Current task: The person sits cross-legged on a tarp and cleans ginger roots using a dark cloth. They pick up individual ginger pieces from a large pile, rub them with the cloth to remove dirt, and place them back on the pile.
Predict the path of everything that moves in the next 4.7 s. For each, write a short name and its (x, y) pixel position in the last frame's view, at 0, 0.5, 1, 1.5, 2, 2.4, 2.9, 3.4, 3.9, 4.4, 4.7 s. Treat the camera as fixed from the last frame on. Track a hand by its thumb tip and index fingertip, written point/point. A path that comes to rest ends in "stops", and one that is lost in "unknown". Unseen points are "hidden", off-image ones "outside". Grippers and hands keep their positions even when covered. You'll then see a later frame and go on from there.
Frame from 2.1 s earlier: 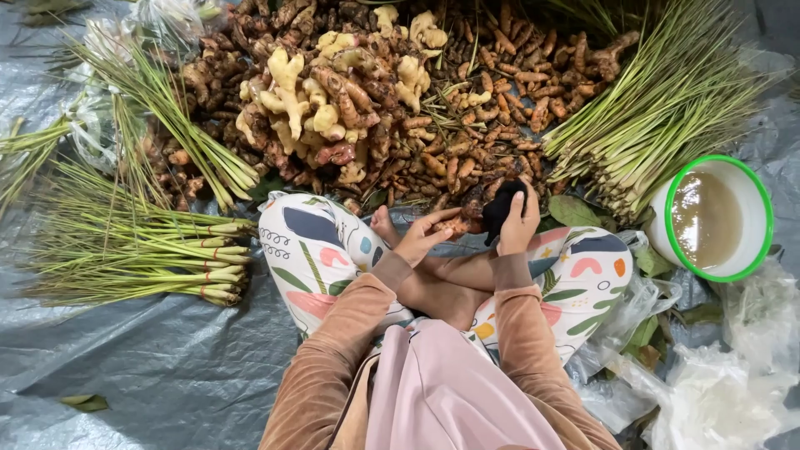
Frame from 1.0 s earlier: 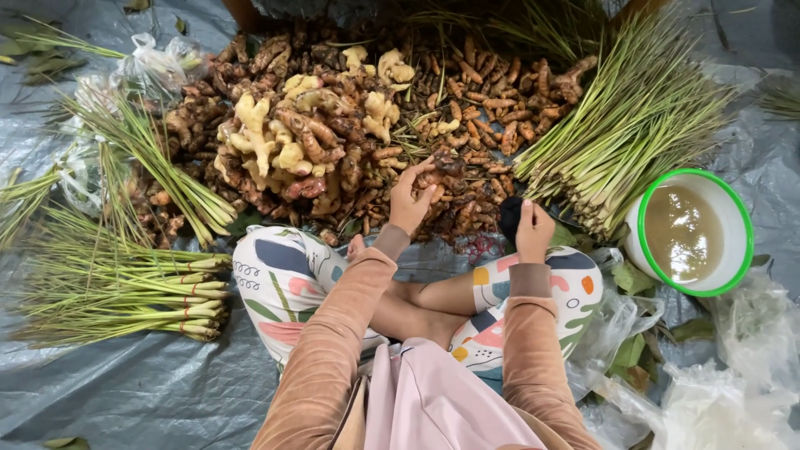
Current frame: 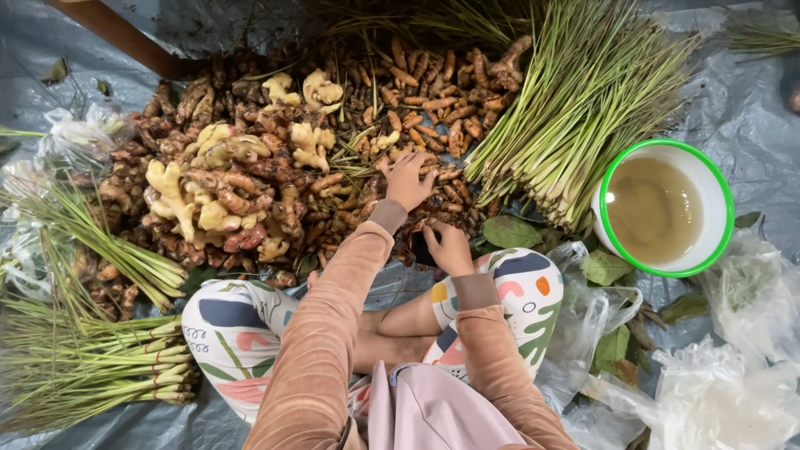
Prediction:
dark cloth: (422, 246) (436, 232) (430, 233) (425, 233) (397, 256) (341, 286) (365, 272) (336, 293) (351, 287) (336, 274) (379, 267)
small orange finger-shaped root: hidden hidden hidden (469, 142) (374, 243) (321, 292) (325, 285) (335, 282) (328, 277) (344, 291) (351, 284)
left hand: (433, 169)/(432, 160) (472, 146)/(469, 128) (472, 133)/(478, 124) (463, 148)/(462, 135) (377, 249)/(371, 235) (334, 290)/(331, 278) (325, 286)/(324, 273) (330, 279)/(341, 266) (322, 280)/(331, 267) (353, 288)/(355, 271) (346, 296)/(347, 275)
right hand: (426, 226)/(425, 230) (427, 219)/(424, 223) (434, 219)/(418, 216) (427, 215)/(429, 224) (409, 253)/(408, 231) (342, 270)/(345, 278) (374, 254)/(377, 256) (341, 280)/(345, 271) (362, 272)/(359, 255) (339, 272)/(347, 260) (393, 250)/(384, 244)

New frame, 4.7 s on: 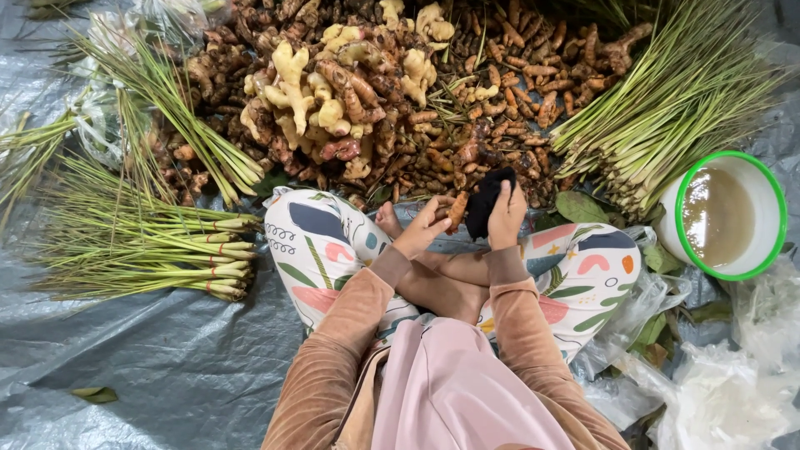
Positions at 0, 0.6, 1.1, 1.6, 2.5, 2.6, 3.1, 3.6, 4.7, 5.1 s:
dark cloth: (488, 200) (459, 197) (492, 198) (473, 197) (476, 202) (486, 199) (444, 206) (485, 200) (633, 193) (633, 191)
small orange finger-shaped root: (456, 210) (448, 220) (451, 203) (457, 209) (444, 201) (442, 199) (428, 199) (444, 200) (478, 188) hidden
left hand: (449, 221)/(453, 201) (449, 222)/(456, 205) (447, 210)/(451, 192) (450, 219)/(457, 201) (439, 209)/(438, 195) (436, 205)/(434, 190) (435, 204)/(431, 194) (436, 202)/(437, 186) (486, 192)/(484, 172) (507, 182)/(510, 171)
right hand: (509, 185)/(498, 179) (471, 191)/(462, 185) (501, 187)/(507, 175) (481, 189)/(474, 190) (487, 187)/(471, 193) (500, 187)/(480, 191) (448, 198)/(445, 199) (503, 191)/(490, 201) (647, 176)/(634, 186) (647, 175)/(639, 178)

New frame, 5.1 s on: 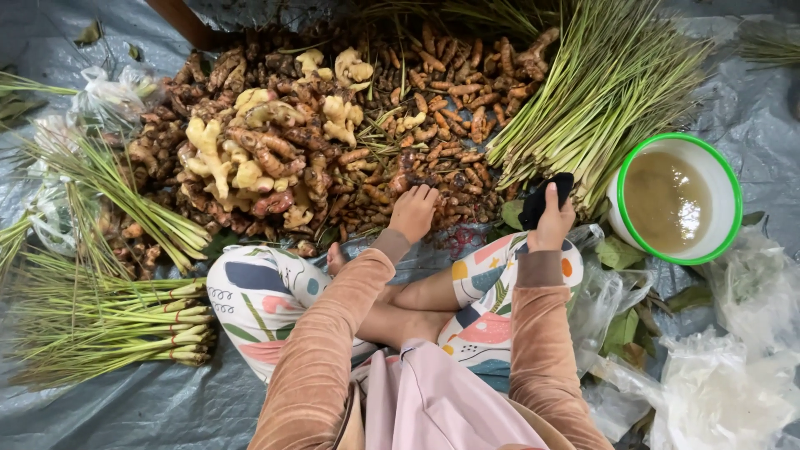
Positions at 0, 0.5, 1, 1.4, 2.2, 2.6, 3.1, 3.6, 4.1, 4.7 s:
dark cloth: (544, 200) (539, 185) (528, 174) (525, 165) (517, 183) (512, 194) (387, 223) (429, 219) (436, 224) (411, 231)
large branched brown ginger root: (535, 56) (535, 56) (535, 56) (533, 53) (492, 111) (416, 203) (389, 239) (397, 242) (410, 234) (400, 227)
left hand: (434, 208)/(434, 197) (446, 185)/(449, 193) (509, 122)/(508, 120) (535, 76)/(547, 54) (497, 123)/(503, 107) (398, 218)/(407, 209) (393, 251)/(387, 251) (387, 265)/(377, 219) (379, 243)/(375, 224) (388, 250)/(398, 244)
right hand: (552, 183)/(548, 186) (543, 173)/(538, 177) (526, 163)/(524, 172) (525, 156)/(523, 172) (519, 172)/(515, 181) (525, 187)/(515, 190) (380, 226)/(383, 209) (439, 209)/(435, 230) (447, 212)/(453, 195) (388, 230)/(412, 222)

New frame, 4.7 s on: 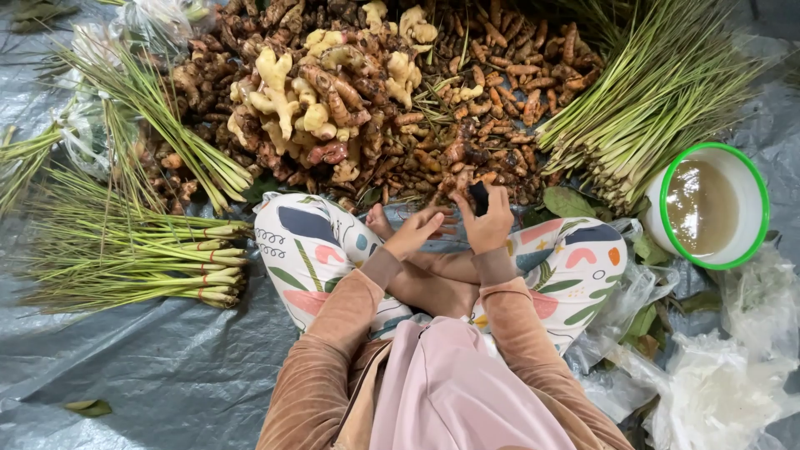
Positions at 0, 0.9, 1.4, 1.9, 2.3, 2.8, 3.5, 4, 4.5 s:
dark cloth: (479, 198) (433, 194) (500, 198) (459, 200) (482, 206) (486, 200) (491, 192) (454, 217) (492, 188)
large branched brown ginger root: (448, 196) (425, 211) (451, 210) (443, 227) (443, 221) (440, 224) (441, 221) (433, 230) (447, 211)
left hand: (446, 215)/(453, 211) (428, 204)/(434, 205) (440, 217)/(445, 215) (450, 229)/(452, 222) (448, 239)/(449, 231) (440, 245)/(443, 233) (426, 207)/(427, 218) (424, 204)/(421, 208) (429, 203)/(415, 193)
right hand: (457, 194)/(479, 190) (438, 197)/(438, 172) (522, 187)/(529, 170) (457, 192)/(463, 179) (523, 185)/(504, 189) (464, 196)/(455, 203) (515, 193)/(493, 205) (448, 207)/(443, 198) (502, 179)/(499, 165)

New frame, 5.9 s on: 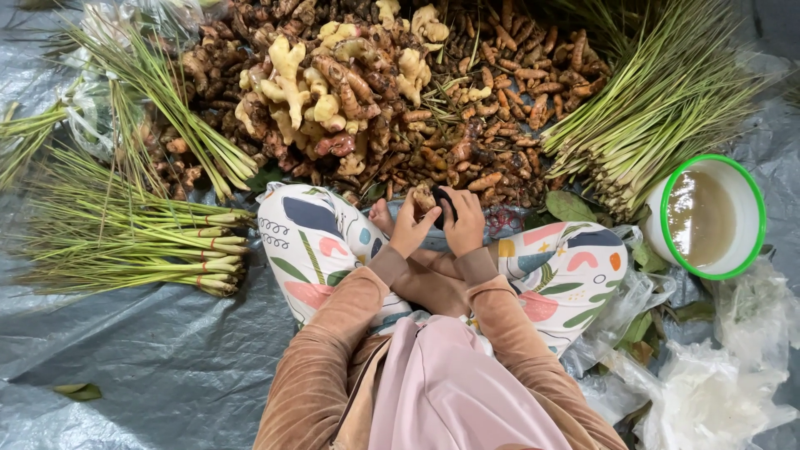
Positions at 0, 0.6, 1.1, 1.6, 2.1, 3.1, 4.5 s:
dark cloth: (444, 205) (480, 195) (445, 202) (493, 189) (465, 197) (477, 187) (481, 210)
large branched brown ginger root: (424, 200) (443, 207) (443, 208) (443, 209) (451, 233) (433, 220) (448, 220)
left hand: (438, 205)/(426, 185) (434, 203)/(431, 193) (446, 233)/(449, 197) (452, 218)/(430, 191) (449, 232)/(453, 207) (431, 213)/(443, 211) (455, 230)/(448, 221)
right hand: (443, 198)/(440, 187) (495, 182)/(487, 177) (439, 199)/(454, 190) (498, 187)/(492, 179) (469, 192)/(468, 189) (489, 176)/(486, 174) (501, 188)/(490, 196)

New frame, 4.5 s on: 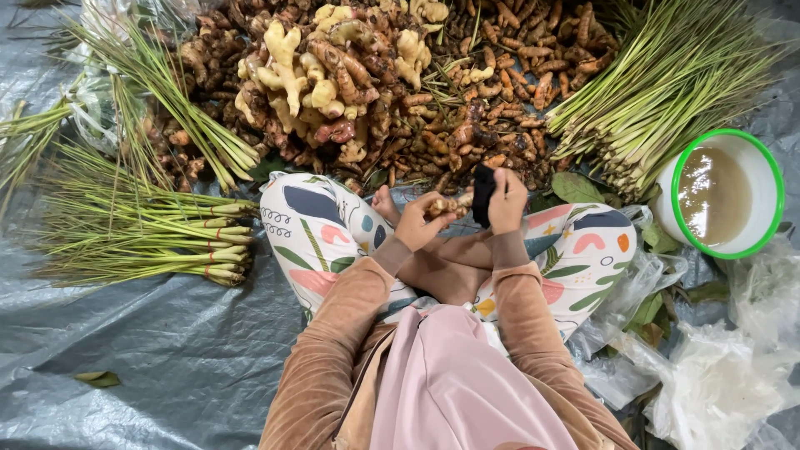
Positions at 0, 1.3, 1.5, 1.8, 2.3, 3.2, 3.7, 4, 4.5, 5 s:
dark cloth: (482, 194) (468, 190) (457, 193) (467, 193) (470, 190) (452, 206) (446, 207) (474, 192) (495, 180) (467, 184)
large branched brown ginger root: (449, 205) (433, 199) (428, 199) (439, 214) (434, 179) (437, 178) (432, 175) (425, 176) (458, 205) (439, 202)
left hand: (457, 214)/(449, 205) (434, 201)/(436, 196) (437, 201)/(436, 197) (440, 204)/(440, 216) (426, 193)/(433, 199) (432, 194)/(434, 187) (427, 191)/(429, 186) (423, 188)/(411, 181) (445, 203)/(449, 203) (458, 224)/(451, 182)
right hand: (502, 170)/(492, 179) (484, 170)/(480, 167) (467, 183)/(475, 165) (482, 178)/(474, 171) (488, 166)/(462, 163) (433, 201)/(440, 188) (436, 194)/(451, 214) (474, 186)/(475, 208) (474, 175)/(467, 177) (458, 185)/(454, 201)

